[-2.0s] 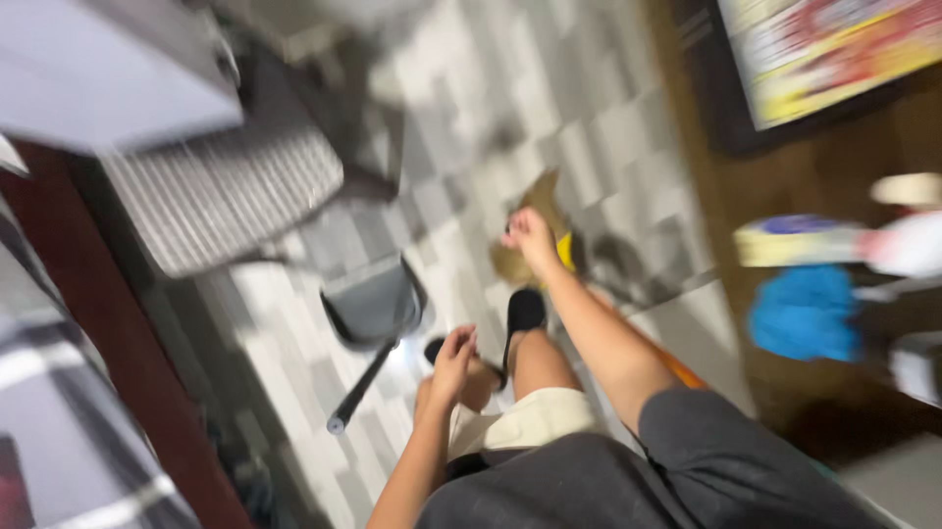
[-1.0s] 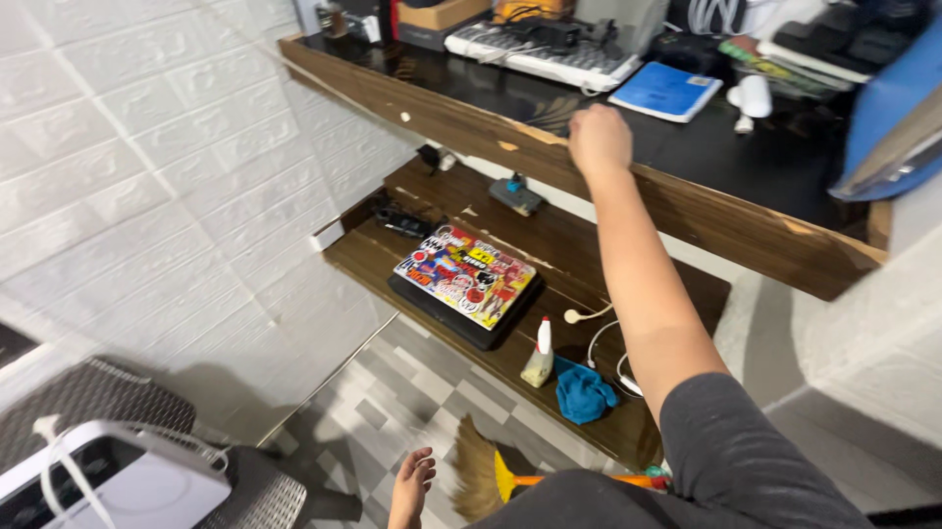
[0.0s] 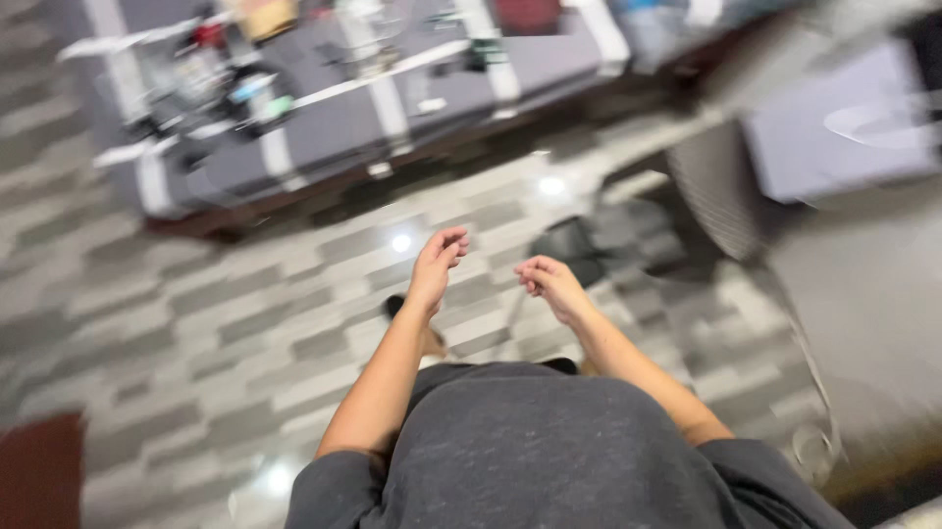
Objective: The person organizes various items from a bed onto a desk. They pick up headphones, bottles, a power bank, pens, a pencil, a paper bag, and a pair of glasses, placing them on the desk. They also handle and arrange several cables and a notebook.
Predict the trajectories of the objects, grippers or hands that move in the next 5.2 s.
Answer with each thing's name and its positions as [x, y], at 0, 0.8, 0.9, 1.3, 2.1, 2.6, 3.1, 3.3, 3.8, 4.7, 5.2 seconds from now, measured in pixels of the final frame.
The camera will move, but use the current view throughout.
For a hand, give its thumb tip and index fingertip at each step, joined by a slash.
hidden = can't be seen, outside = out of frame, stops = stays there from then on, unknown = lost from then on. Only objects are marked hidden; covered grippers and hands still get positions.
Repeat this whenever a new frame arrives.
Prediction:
black headphones: [250, 97] [250, 97] [250, 97] [258, 97] [149, 109] [249, 11] [596, 304] [712, 426] outside hidden hidden
left hand: [456, 247]/[464, 234] [275, 192]/[281, 183] [275, 189]/[280, 180] [249, 184]/[253, 176] [170, 152]/[172, 151] [244, 40]/[258, 29] [537, 309]/[591, 240] [622, 404]/[700, 339] outside outside outside
right hand: [527, 269]/[521, 270] [331, 154]/[332, 157] [315, 143]/[316, 144] [290, 129]/[294, 137] [227, 138]/[234, 132] [292, 88]/[330, 78] [550, 355]/[593, 364] [633, 452]/[677, 474] outside outside outside

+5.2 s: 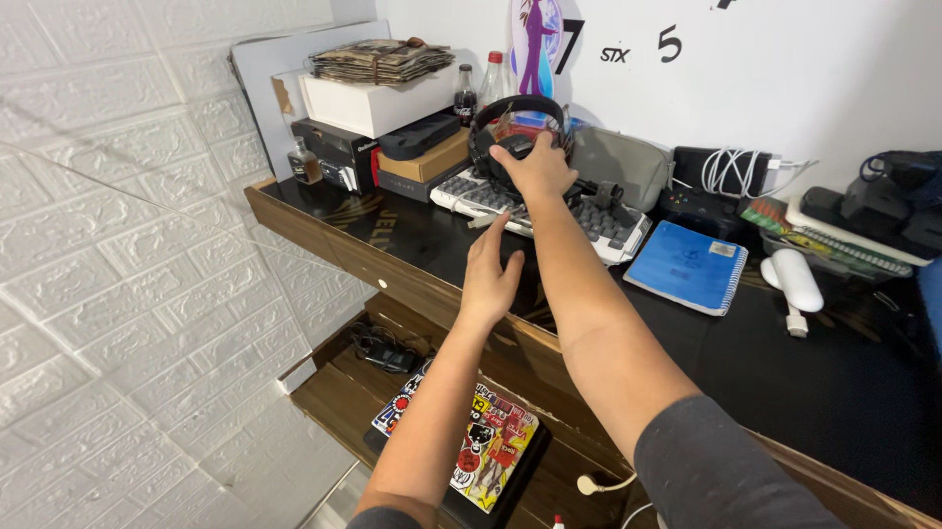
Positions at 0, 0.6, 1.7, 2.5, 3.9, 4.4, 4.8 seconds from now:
black headphones: [520, 141] [502, 142] [492, 142] hidden hidden hidden hidden
left hand: [519, 255]/[504, 215] [524, 261]/[512, 224] [519, 275]/[514, 237] outside unknown
right hand: [491, 151]/[544, 139] [490, 186]/[516, 143] [484, 196]/[491, 145] outside unknown

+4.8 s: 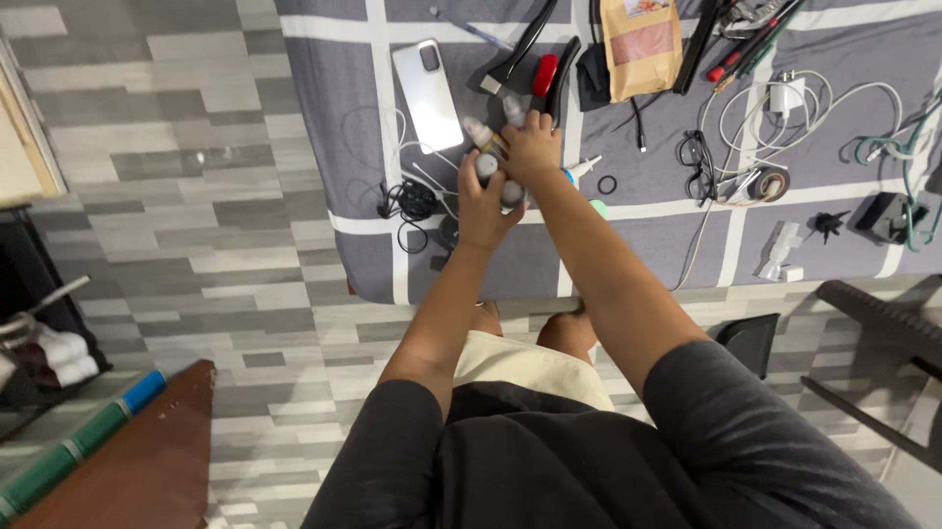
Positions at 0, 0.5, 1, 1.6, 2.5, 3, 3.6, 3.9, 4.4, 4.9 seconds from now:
yellow ink bottle: [483, 137] [634, 202] [803, 486] outside outside outside outside stops
magenta ink bottle: [515, 118] [658, 193] [814, 509] outside outside outside outside outside outside outside
cyan ink bottle: [486, 168] [510, 152] [848, 412] outside outside outside outside outside outside outside
black ink bottle: [511, 193] [532, 184] [820, 458] outside outside outside outside outside outside outside
left hand: [524, 204]/[503, 176] [546, 201]/[528, 161] [801, 471]/[839, 428] outside outside outside outside outside outside outside
right hand: [500, 157]/[506, 135] [614, 223]/[624, 202] [739, 460]/[769, 449] outside outside outside outside outside outside outside

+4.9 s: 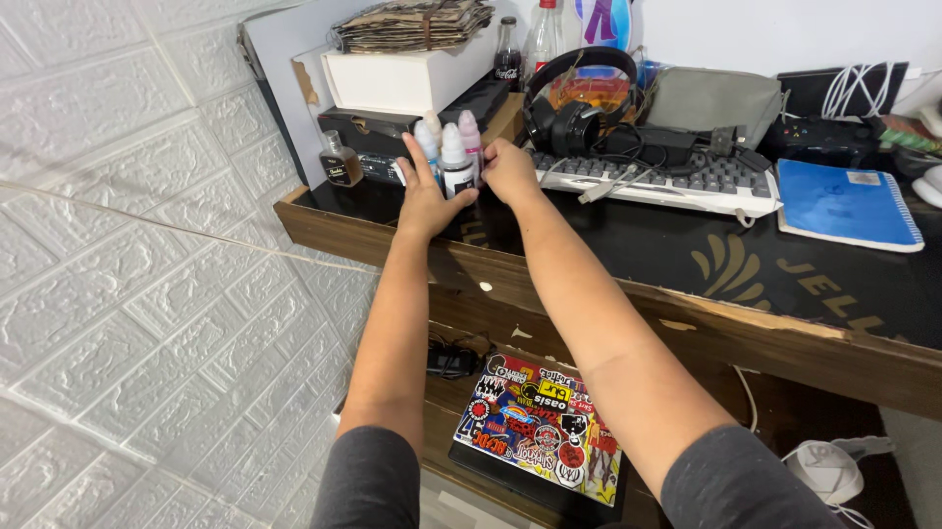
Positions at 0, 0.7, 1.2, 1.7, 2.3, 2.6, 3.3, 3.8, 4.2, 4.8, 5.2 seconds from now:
magenta ink bottle: [469, 147] [458, 149] [448, 148] stops
cyan ink bottle: [427, 151] [415, 151] [401, 161] stops
black ink bottle: [456, 163] [441, 166] [426, 168] stops
left hand: [476, 197]/[400, 135] [469, 193]/[389, 140] [457, 273]/[406, 253] outside unknown
right hand: [484, 173]/[487, 158] [474, 181]/[475, 153] [497, 332]/[477, 305] outside outside unknown

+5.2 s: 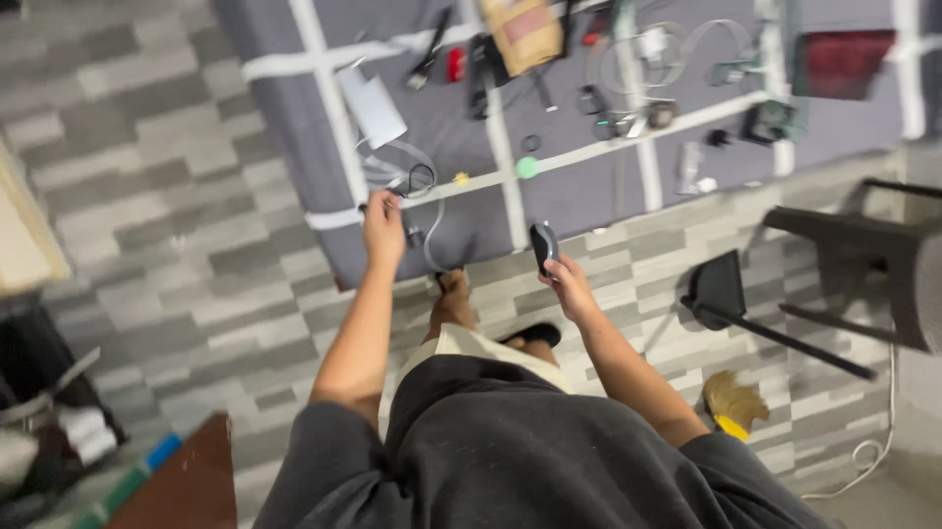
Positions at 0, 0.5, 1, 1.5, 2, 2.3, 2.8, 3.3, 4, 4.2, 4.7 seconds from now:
small white glue bottle with blue label: [609, 262] [807, 348] outside outside outside outside outside outside stops
gray wireless mouse: [543, 248] [779, 348] outside outside outside outside outside outside outside outside outside
small black cooling fan with cable: [400, 191] [805, 313] outside outside outside outside outside outside outside outside outside
left hand: [395, 203]/[394, 202] [774, 334]/[787, 337] outside outside outside outside outside outside outside outside outside
right hand: [550, 264]/[545, 258] [740, 371]/[769, 353] outside outside outside outside outside outside outside outside outside

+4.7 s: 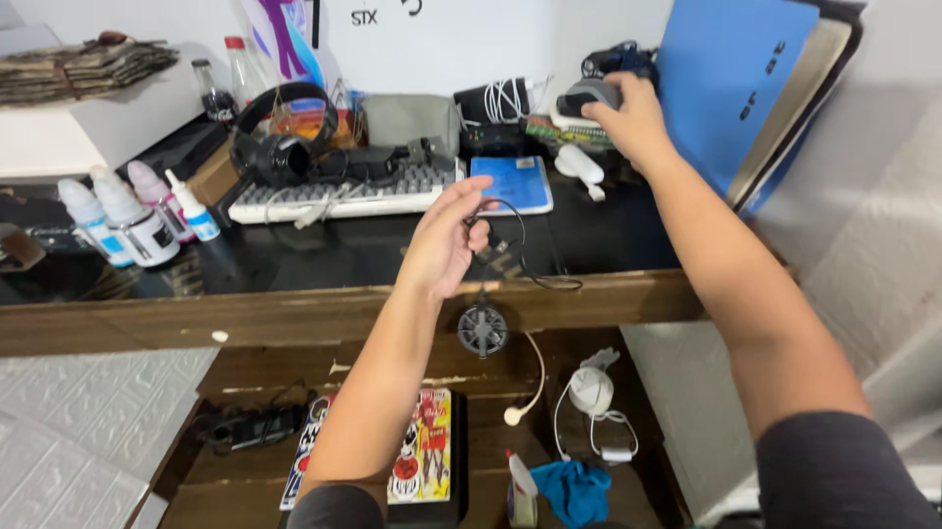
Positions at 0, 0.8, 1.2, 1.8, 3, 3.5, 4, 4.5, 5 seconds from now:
gray wireless mouse: [589, 98] [544, 99] [542, 105] [539, 99] hidden [555, 102] hidden hidden hidden
small black cooling fan with cable: [483, 329] [494, 326] [494, 325] [495, 324] [490, 326] [494, 321] [511, 405] [445, 521] [495, 526]
left hand: [473, 198]/[485, 184] [497, 212]/[504, 200] [500, 215]/[506, 201] [499, 215]/[506, 201] [490, 205]/[498, 196] [488, 191]/[501, 185] [480, 304]/[476, 289] [420, 401]/[411, 384] [464, 492]/[473, 497]
right hand: [588, 111]/[606, 80] [540, 117]/[559, 81] [533, 124]/[555, 89] [535, 114]/[553, 92] [484, 130]/[491, 119] [498, 216]/[479, 199] [528, 442]/[501, 365] outside/[433, 505] [509, 522]/[477, 515]

